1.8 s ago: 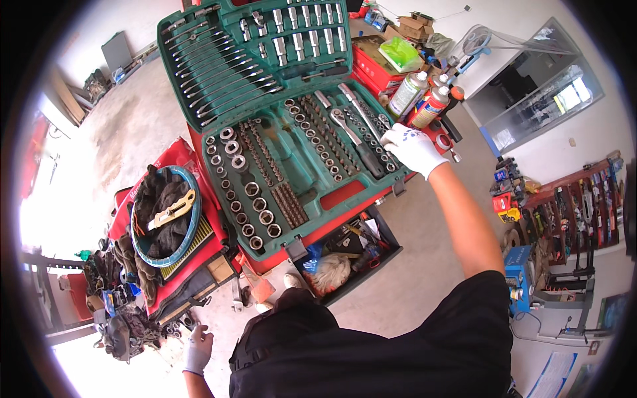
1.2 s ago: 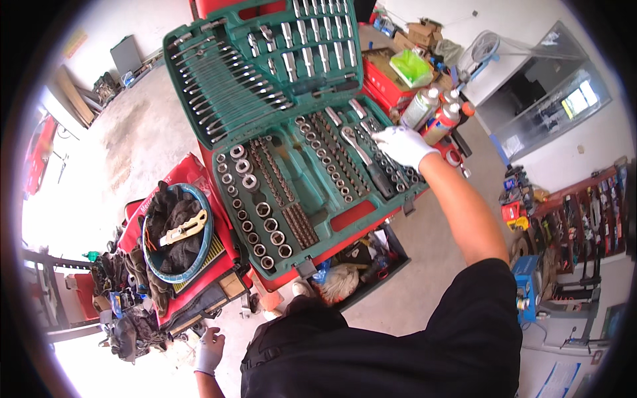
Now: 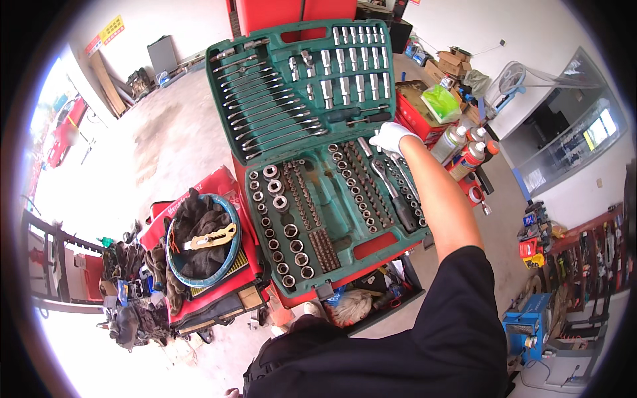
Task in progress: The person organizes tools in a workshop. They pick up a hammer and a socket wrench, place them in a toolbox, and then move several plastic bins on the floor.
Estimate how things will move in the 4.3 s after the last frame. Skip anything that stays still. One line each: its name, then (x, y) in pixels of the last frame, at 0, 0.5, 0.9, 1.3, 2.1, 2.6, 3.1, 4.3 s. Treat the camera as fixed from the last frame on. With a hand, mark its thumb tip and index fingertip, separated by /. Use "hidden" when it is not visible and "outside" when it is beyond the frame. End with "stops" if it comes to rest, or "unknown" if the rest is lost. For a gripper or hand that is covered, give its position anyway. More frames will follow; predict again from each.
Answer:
left hand: (236, 386)/(238, 383) (229, 383)/(230, 379) (231, 377)/(233, 375) (223, 380)/(223, 378) outside/(238, 397) (231, 356)/(233, 353) (295, 381)/(294, 383) (453, 204)/(448, 206)
right hand: (373, 145)/(383, 149) (375, 140)/(374, 137) (379, 135)/(383, 130) (378, 144)/(379, 138) (426, 297)/(431, 290) (398, 377)/(396, 376) (433, 367)/(430, 364) (507, 226)/(506, 228)

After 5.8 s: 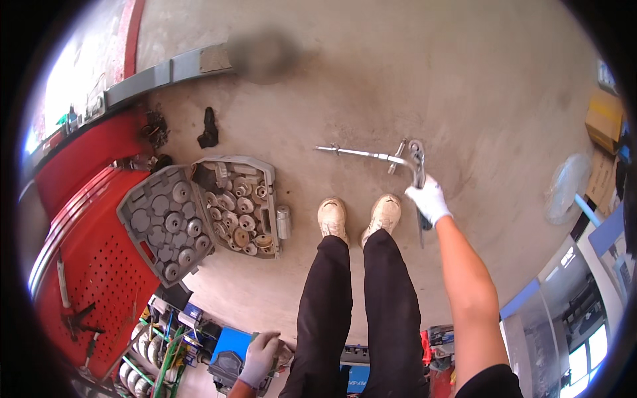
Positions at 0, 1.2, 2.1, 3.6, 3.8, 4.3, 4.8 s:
large ratchet wrench with dark handle: (419, 181) (390, 342) outside (54, 301) (50, 309) stops
long chrome extension bar with sliding adapter: (362, 153) (269, 278) (229, 372) hidden hidden (97, 319) (73, 316)
long L-shaped steel wrench: (420, 229) (379, 316) hidden hidden hidden (110, 327) (87, 321)
short chrome extension bar: (396, 157) (373, 351) hidden hidden hidden hidden (74, 339)
left hand: (278, 338)/(281, 333) (293, 384)/(311, 371) outside (169, 354)/(169, 352) (150, 346)/(150, 344) (104, 343)/(105, 341) (81, 343)/(81, 338)
right hand: (409, 190)/(415, 185) (374, 339)/(374, 328) outside (48, 301)/(51, 300) (48, 310)/(50, 308) (68, 331)/(65, 327) (74, 338)/(75, 336)

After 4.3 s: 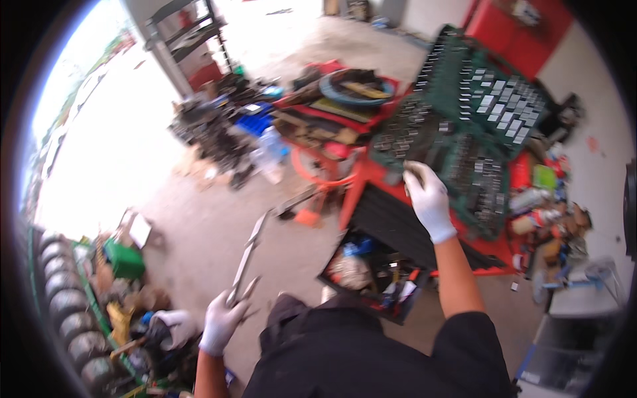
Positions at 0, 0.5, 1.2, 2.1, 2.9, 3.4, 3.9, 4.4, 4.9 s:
long chrome extension bar with sliding adapter: (247, 257) (305, 167) (350, 178) (356, 157) (359, 161) (387, 158) (413, 177) (485, 168) (462, 145)
long L-shaped steel wrench: (247, 295) (270, 210) (299, 187) (321, 171) (326, 177) (329, 169) (332, 162) (334, 155) (318, 172)
short chrome extension bar: hidden (305, 184) (458, 190) (514, 175) (502, 177) (504, 161) (504, 161) hidden hidden
left hand: (245, 304)/(243, 304) (252, 218)/(257, 214) (287, 188)/(288, 189) (308, 164)/(303, 168) (318, 170)/(312, 176) (333, 171)/(339, 172) (357, 187)/(362, 184) (328, 159)/(323, 164) (312, 159)/(312, 167)
right hand: (405, 177)/(404, 168) (302, 181)/(293, 188) (452, 195)/(455, 191) (518, 174)/(524, 182) (501, 183)/(501, 185) (497, 175)/(495, 169) (425, 162)/(413, 166) (489, 153)/(480, 161) (460, 143)/(461, 136)

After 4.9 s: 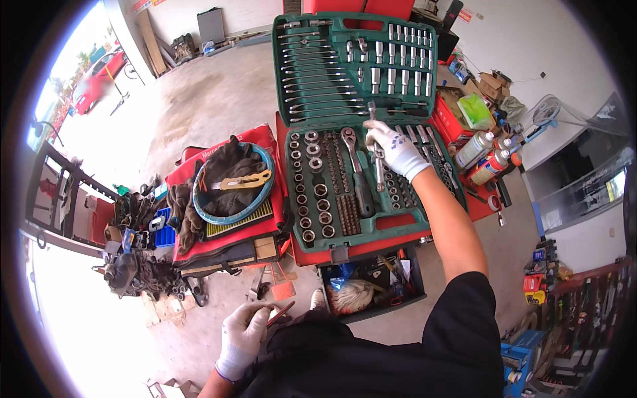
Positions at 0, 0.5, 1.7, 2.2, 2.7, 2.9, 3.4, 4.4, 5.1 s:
long chrome extension bar with sliding adapter: (376, 147) (395, 150) (408, 151) (373, 150) (366, 157) (368, 159) (365, 162) (372, 169) (372, 169)
long L-shaped steel wrench: (279, 314) (269, 305) (274, 302) (274, 313) (270, 311) (272, 307) (268, 312) (264, 312) (298, 303)
left hand: (264, 312)/(268, 312) (269, 312)/(273, 311) (267, 316)/(272, 317) (265, 319)/(271, 320) (267, 319)/(273, 321) (267, 318)/(273, 319) (259, 317)/(266, 319) (248, 318)/(257, 322) (236, 258)/(262, 244)
right hand: (372, 146)/(369, 138) (382, 144)/(385, 127) (392, 155)/(388, 150) (378, 151)/(373, 147) (367, 142)/(379, 130) (363, 150)/(373, 131) (374, 177)/(377, 163) (377, 112)/(378, 110) (319, 312)/(322, 299)

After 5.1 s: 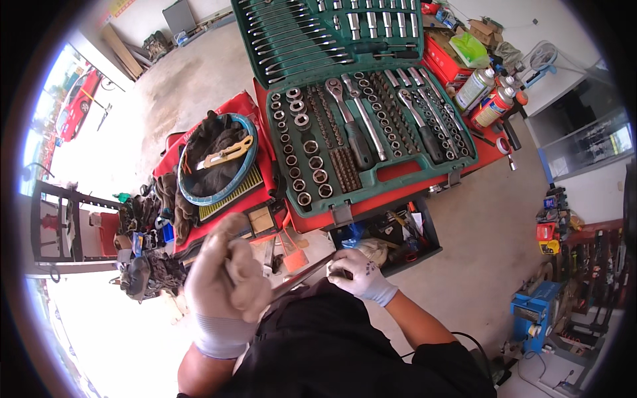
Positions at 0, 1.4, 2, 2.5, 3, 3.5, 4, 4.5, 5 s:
long L-shaped steel wrench: (307, 274) (385, 249) (394, 246) (407, 282) (423, 249) (390, 236) (397, 229) hidden hidden
shallow black drawer with sockets and wrenches: hidden (374, 213) (374, 213) (370, 209) (369, 224) (375, 232) (383, 229) (378, 214) hidden
left hand: (219, 239)/(246, 217) (230, 302)/(229, 305) (347, 256)/(347, 254) (346, 228)/(347, 224) (346, 262)/(344, 261) (328, 287)/(324, 285) (333, 281)/(332, 279) (332, 268)/(327, 266) (287, 296)/(288, 297)
right hand: (330, 280)/(331, 266) (391, 241)/(389, 245) (393, 243)/(390, 241) (406, 277)/(402, 278) (432, 237)/(426, 238) (396, 225)/(395, 231) (397, 241)/(404, 236) (367, 329)/(366, 329) (391, 312)/(391, 310)

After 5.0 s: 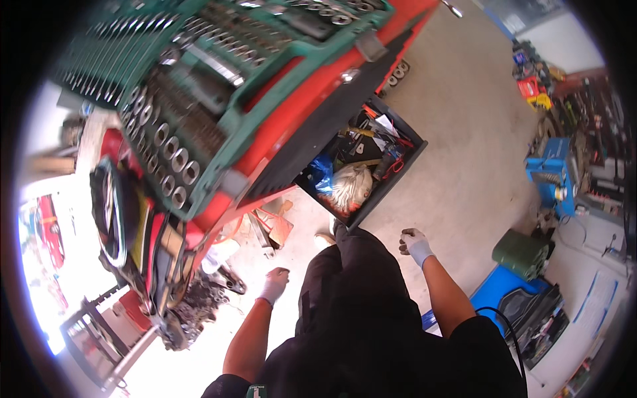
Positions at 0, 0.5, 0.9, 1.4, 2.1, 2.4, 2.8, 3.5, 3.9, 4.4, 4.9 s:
left hand: (286, 274)/(289, 273) (315, 330)/(316, 328) (323, 297)/(321, 291) (312, 321)/(315, 322) (288, 295)/(293, 293) (295, 287)/(297, 283) (310, 287)/(315, 285) (372, 340)/(373, 339) (351, 332)/(352, 328) (288, 354)/(291, 350) (232, 348)/(236, 344)
right hand: (403, 236)/(402, 233) (410, 206)/(410, 201) (416, 178)/(416, 177) (404, 189)/(408, 188) (415, 206)/(414, 202) (414, 202)/(413, 202) (374, 159)/(374, 152) (397, 198)/(397, 194) (356, 190)/(355, 184) (244, 276)/(245, 270) (165, 282)/(168, 279)

